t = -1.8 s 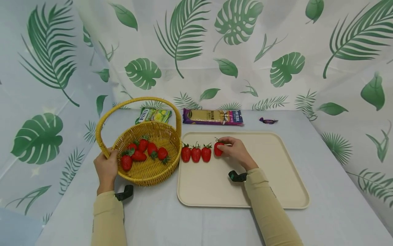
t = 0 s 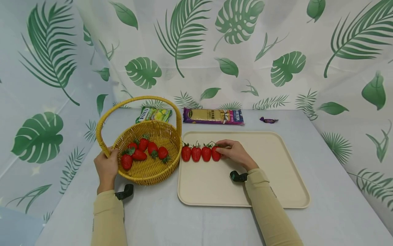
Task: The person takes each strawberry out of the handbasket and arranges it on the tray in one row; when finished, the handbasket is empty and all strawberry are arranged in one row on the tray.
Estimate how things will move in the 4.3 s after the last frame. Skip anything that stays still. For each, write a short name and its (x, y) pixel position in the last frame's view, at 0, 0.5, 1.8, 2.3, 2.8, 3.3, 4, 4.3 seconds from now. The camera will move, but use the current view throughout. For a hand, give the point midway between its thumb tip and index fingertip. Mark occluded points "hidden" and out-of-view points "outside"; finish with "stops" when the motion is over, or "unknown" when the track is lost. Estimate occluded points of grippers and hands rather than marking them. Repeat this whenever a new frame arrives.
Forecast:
red strawberry: (163, 153) (163, 153) (163, 153) (163, 153) (160, 158) (155, 164) (152, 168) (152, 168)
right hand: (222, 147) (229, 140) (176, 142) (159, 144) (157, 151) (156, 161) (157, 170) (157, 172)

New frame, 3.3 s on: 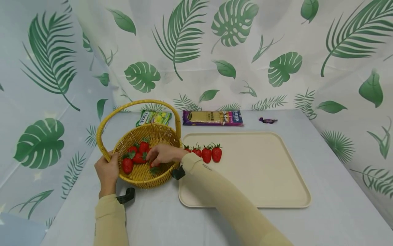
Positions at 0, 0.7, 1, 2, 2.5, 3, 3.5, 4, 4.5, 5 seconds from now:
red strawberry: (155, 166) (153, 171) (152, 171) (166, 154) (184, 156) (200, 156) (215, 148) (230, 146) (233, 148) (229, 153)
right hand: (156, 163) (157, 172) (157, 174) (168, 155) (187, 154) (202, 155) (219, 147) (233, 143) (238, 146) (234, 149)

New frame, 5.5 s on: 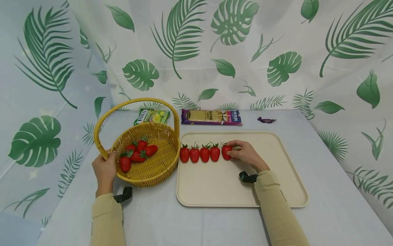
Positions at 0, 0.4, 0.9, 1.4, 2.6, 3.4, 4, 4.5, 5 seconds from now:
right hand: (233, 149) (232, 150) (232, 150) (235, 138) (167, 152) (147, 152) (139, 153) (134, 160) (132, 164)

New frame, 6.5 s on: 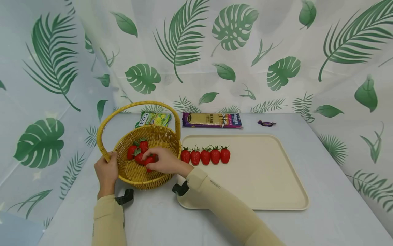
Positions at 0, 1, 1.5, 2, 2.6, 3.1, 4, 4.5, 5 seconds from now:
red strawberry: (150, 163) (191, 150) (218, 141) (232, 145) (240, 154) (237, 154) stops
right hand: (153, 163) (193, 148) (223, 137) (237, 140) (244, 148) (242, 149) (242, 150) (250, 138) (223, 137)

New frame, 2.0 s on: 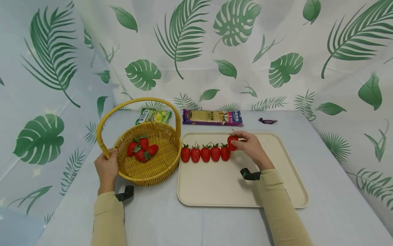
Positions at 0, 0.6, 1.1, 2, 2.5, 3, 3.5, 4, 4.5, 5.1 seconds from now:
red strawberry: (233, 143) (240, 152) (238, 152) stops
right hand: (238, 138) (245, 146) (243, 147) (242, 148) (251, 136) (224, 135) (183, 140) (157, 149) (156, 143) (153, 153)

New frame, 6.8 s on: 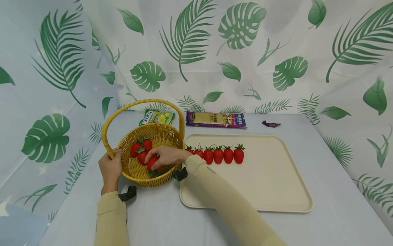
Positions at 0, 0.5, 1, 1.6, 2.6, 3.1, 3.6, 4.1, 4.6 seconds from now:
red strawberry: (153, 163) (161, 156) (181, 148) (208, 151) (247, 145) (254, 152) (255, 154) (252, 155) (250, 156)
right hand: (156, 166) (162, 159) (180, 150) (209, 150) (252, 142) (257, 149) (259, 151) (258, 151) (255, 152)

